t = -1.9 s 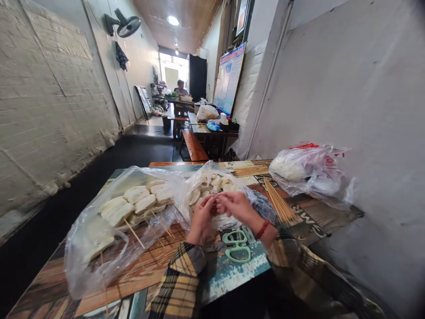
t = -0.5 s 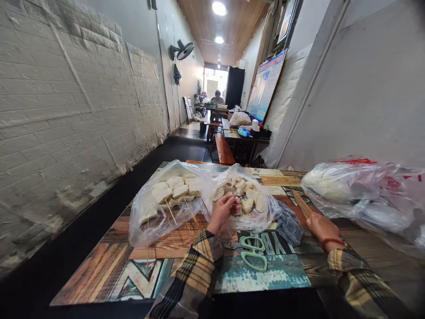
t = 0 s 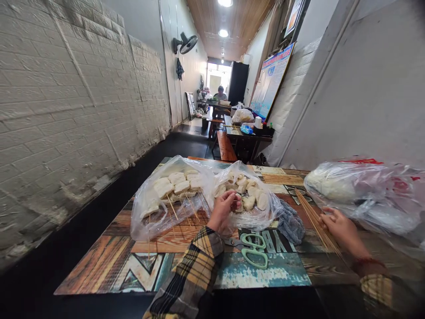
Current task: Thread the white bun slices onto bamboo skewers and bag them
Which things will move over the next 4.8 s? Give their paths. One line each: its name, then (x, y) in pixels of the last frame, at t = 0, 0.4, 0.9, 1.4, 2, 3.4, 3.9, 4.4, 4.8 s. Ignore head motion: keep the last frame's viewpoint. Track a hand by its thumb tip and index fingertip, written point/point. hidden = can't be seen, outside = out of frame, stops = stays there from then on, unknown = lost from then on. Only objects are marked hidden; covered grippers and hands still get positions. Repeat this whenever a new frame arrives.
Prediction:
bamboo skewer: hidden (273, 204) (283, 181) (270, 208) (273, 205) (247, 212) stops
white bun slice: hidden (249, 199) (249, 199) (258, 191) (270, 186) (244, 178) stops
left hand: (237, 192)/(237, 193) (244, 197)/(243, 198) (226, 192)/(228, 189) (239, 203)/(239, 196) (246, 198)/(240, 195) (231, 187)/(228, 186) stops
right hand: (320, 214)/(318, 210) (273, 199)/(268, 195) (280, 182)/(273, 183) (264, 191)/(258, 184) (268, 189)/(261, 184) (247, 212)/(236, 204) stops

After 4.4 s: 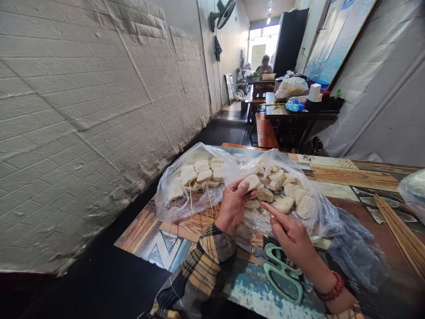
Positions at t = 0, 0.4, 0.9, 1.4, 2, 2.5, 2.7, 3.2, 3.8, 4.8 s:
white bun slice: (250, 183) (251, 184) (255, 185) (252, 187) (232, 191) (237, 194) (244, 195) (244, 197) (238, 198) (254, 197)
left hand: (251, 182)/(249, 179) (253, 184)/(250, 181) (258, 186)/(255, 182) (259, 187)/(259, 181) (259, 189)/(263, 185) (263, 192)/(267, 189) (265, 193)/(268, 190) (265, 196)/(270, 191) (265, 200)/(270, 192) (268, 199)/(270, 189)
right hand: (272, 218)/(260, 205) (272, 218)/(261, 204) (273, 216)/(263, 203) (273, 215)/(264, 203) (273, 217)/(266, 212) (272, 217)/(266, 211) (273, 215)/(266, 211) (275, 217)/(269, 220) stops

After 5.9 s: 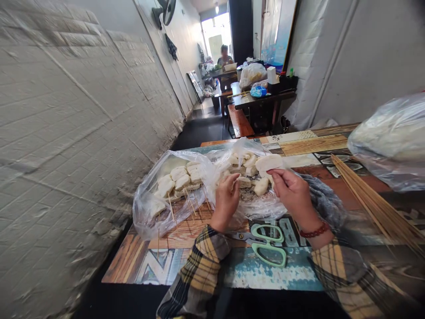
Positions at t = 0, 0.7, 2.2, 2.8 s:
left hand: (237, 182)/(241, 175) (241, 186)/(245, 184) (224, 182)/(228, 177) (221, 187)/(223, 177)

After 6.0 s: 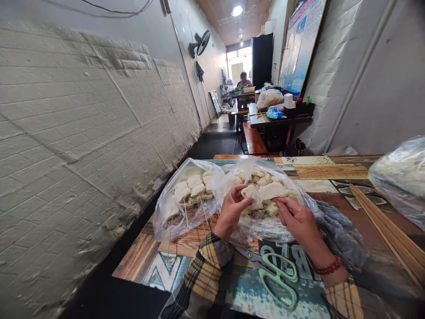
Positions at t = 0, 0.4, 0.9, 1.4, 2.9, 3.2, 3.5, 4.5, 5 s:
bamboo skewer: hidden (275, 206) (270, 212) (264, 220) (262, 220) (262, 219) (263, 220) (271, 220) (269, 219)
white bun slice: hidden (269, 193) (264, 200) (256, 208) (254, 209) (254, 209) (255, 208) (266, 211) (265, 212)
white bun slice: (250, 192) (246, 192) (241, 193) (237, 188) (239, 190) (240, 190) (242, 191) (241, 195) (236, 194)
left hand: (253, 200)/(247, 187) (248, 196)/(243, 183) (237, 188)/(240, 184) (238, 190)/(237, 184) (239, 190)/(239, 183) (240, 191)/(241, 184) (243, 192)/(243, 185) (240, 196)/(244, 188) (236, 195)/(239, 185)

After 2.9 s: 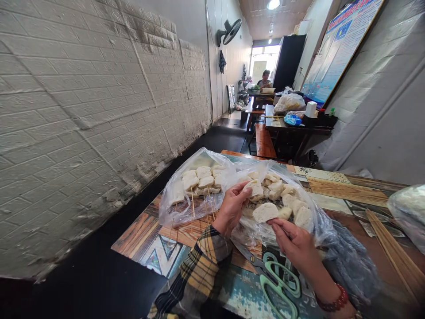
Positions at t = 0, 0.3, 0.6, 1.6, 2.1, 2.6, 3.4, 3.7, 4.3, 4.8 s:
bamboo skewer: (273, 225) (273, 225) (274, 225) (281, 227) (279, 225) (279, 225) (280, 229) (281, 228) (273, 223) (275, 222)
white bun slice: (266, 212) (266, 212) (266, 212) (277, 217) (276, 218) (277, 217) (279, 221) (279, 220) (268, 212) (269, 207)
white bun slice: (254, 190) (255, 190) (257, 191) (260, 196) (255, 194) (258, 196) (265, 201) (266, 201) (261, 196) (264, 192)
left hand: (255, 189)/(254, 182) (256, 191)/(256, 184) (259, 193)/(258, 185) (261, 196)/(263, 189) (257, 194)/(259, 185) (260, 197)/(263, 188) (265, 200)/(268, 192) (266, 200)/(268, 192) (261, 194)/(262, 187) (263, 189)/(263, 185)
right hand: (273, 224)/(266, 226) (273, 224)/(266, 228) (273, 224)/(267, 227) (278, 225)/(272, 235) (276, 229)/(270, 229) (277, 228)/(273, 231) (279, 229)/(280, 246) (278, 229)/(280, 246) (271, 222)/(268, 232) (276, 220)/(269, 224)

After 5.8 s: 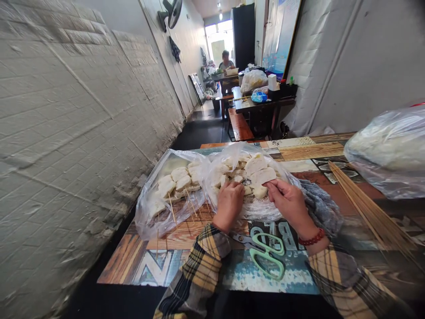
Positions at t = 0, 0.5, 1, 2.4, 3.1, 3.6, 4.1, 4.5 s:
bamboo skewer: (269, 186) (266, 185) (266, 187) (254, 202) (252, 203) (252, 204) (265, 191) (274, 181)
white bun slice: (264, 175) (262, 177) (262, 179) (248, 194) (247, 196) (246, 197) (261, 183) (271, 173)
white bun slice: (256, 165) (255, 164) (255, 165) (239, 183) (237, 186) (236, 187) (252, 171) (265, 159)
small white bun slice: hidden hidden (243, 191) (219, 177) (216, 176) (216, 176) (220, 178) (238, 185)
left hand: (244, 191)/(247, 190) (243, 197)/(246, 190) (243, 192)/(246, 186) (218, 180)/(214, 180) (217, 179)/(214, 175) (214, 177)/(214, 174) (218, 178)/(219, 175) (239, 187)/(239, 181)
right hand: (267, 184)/(264, 192) (266, 185)/(263, 193) (266, 185)/(264, 193) (253, 200)/(258, 212) (251, 202)/(257, 214) (251, 202)/(258, 215) (263, 191)/(264, 200) (274, 179)/(270, 183)

